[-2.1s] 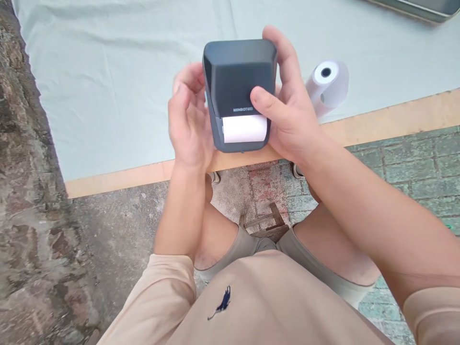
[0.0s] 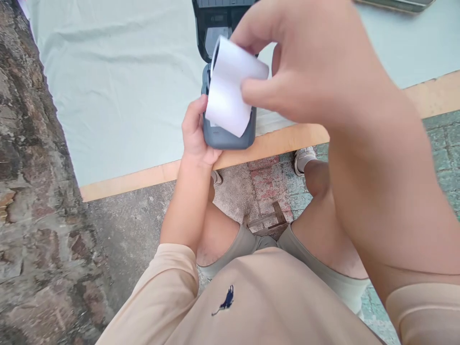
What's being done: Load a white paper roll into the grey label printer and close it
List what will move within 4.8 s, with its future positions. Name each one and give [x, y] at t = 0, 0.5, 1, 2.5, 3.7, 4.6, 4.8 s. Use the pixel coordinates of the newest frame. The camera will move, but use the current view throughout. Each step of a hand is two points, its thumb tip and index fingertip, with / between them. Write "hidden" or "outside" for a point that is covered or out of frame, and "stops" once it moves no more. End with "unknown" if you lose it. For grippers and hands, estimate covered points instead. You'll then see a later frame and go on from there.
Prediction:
grey label printer: [229, 120] [225, 97] [226, 98] [229, 112] [236, 105] [230, 104] [235, 105]
white paper roll with wide black core: [237, 77] [392, 11] [364, 34] stops
white paper roll with narrow core: [300, 81] [300, 81] [300, 81] [231, 78] [235, 128] [229, 122] [232, 88]
left hand: [202, 92]/[223, 90] [199, 86]/[222, 83] [199, 86]/[224, 79] [209, 89]/[224, 88] [214, 109]/[228, 87] [209, 100]/[221, 102] [204, 95]/[219, 97]
right hand: [262, 80]/[238, 63] [383, 17]/outside [337, 72]/[375, 14] [239, 93]/[218, 54] [271, 28]/[253, 39] [249, 116]/[235, 63] [282, 16]/[297, 40]

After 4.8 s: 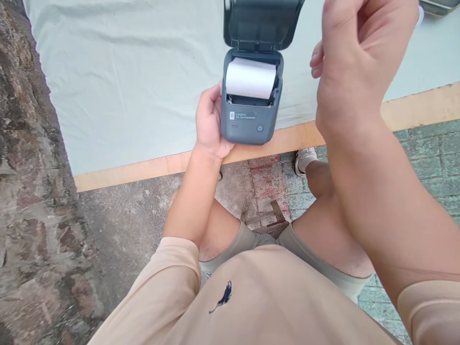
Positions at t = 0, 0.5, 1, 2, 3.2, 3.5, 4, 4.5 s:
grey label printer: [251, 96] [258, 100] [240, 89] [246, 91] [258, 92] [246, 97] [249, 93] [246, 90]
white paper roll with wide black core: [420, 14] [420, 14] [405, 17] [384, 20] [258, 93] [247, 122] [247, 118] [245, 82]
white paper roll with narrow core: [251, 78] [264, 100] [333, 36] [303, 87] stops
left hand: [219, 83]/[235, 87] [238, 78]/[260, 70] [211, 77]/[231, 82] [217, 74]/[239, 78] [229, 86]/[250, 74] [231, 87]/[247, 91] [215, 81]/[239, 85] [205, 74]/[242, 75]
right hand: outside/[332, 27] [274, 99]/[256, 79] [348, 34]/[350, 6] [317, 81]/[302, 63] outside [247, 85]/[247, 60] [267, 88]/[256, 50] unknown

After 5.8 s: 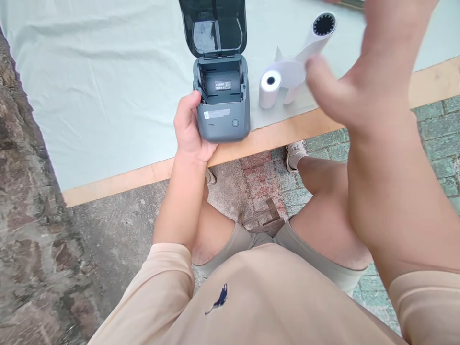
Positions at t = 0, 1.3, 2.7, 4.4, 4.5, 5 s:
white paper roll with narrow core: [270, 88] [222, 80] [228, 102] [228, 122] [227, 119] [234, 93]
left hand: [196, 85]/[219, 81] [199, 88]/[211, 80] [215, 110]/[210, 71] [195, 89]/[208, 97] [195, 89]/[208, 96] [193, 86]/[212, 73]
right hand: [307, 72]/[311, 9] [226, 82]/[217, 69] unknown

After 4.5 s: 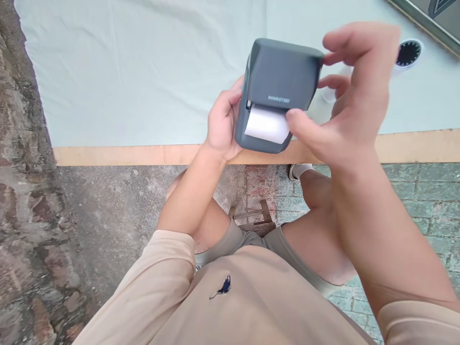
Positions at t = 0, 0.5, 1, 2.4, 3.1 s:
white paper roll with wide black core: [407, 54] [407, 54] [407, 54] [284, 94] [271, 130]
white paper roll with narrow core: [267, 125] [284, 99] [328, 80] hidden [328, 132]
left hand: [244, 84]/[256, 95] [247, 81]/[275, 74] [246, 82]/[268, 78] [255, 89]/[270, 80] [253, 90]/[270, 77]
right hand: [304, 100]/[331, 61] [295, 98]/[289, 87] [327, 108]/[317, 90] [287, 104]/[276, 71] [358, 16]/[322, 12]

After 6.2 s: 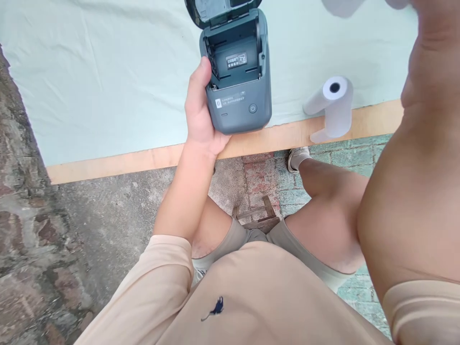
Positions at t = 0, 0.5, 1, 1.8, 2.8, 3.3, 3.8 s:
grey label printer: [236, 73] [238, 50] [243, 49] [251, 48] [235, 37] [249, 41] [238, 45]
white paper roll with wide black core: [315, 39] [400, 34] stops
white paper roll with narrow core: [327, 97] [327, 97] [319, 105] outside [236, 41] [250, 49] [242, 83]
left hand: [208, 53]/[237, 51] [194, 16]/[246, 1] unknown

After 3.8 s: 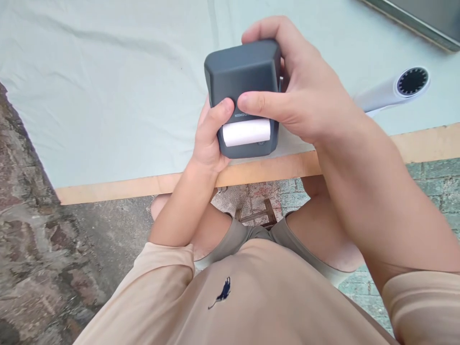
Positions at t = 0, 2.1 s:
white paper roll with narrow core: [247, 131] [328, 64]
left hand: [229, 92]/[242, 88] [218, 87]/[248, 79]

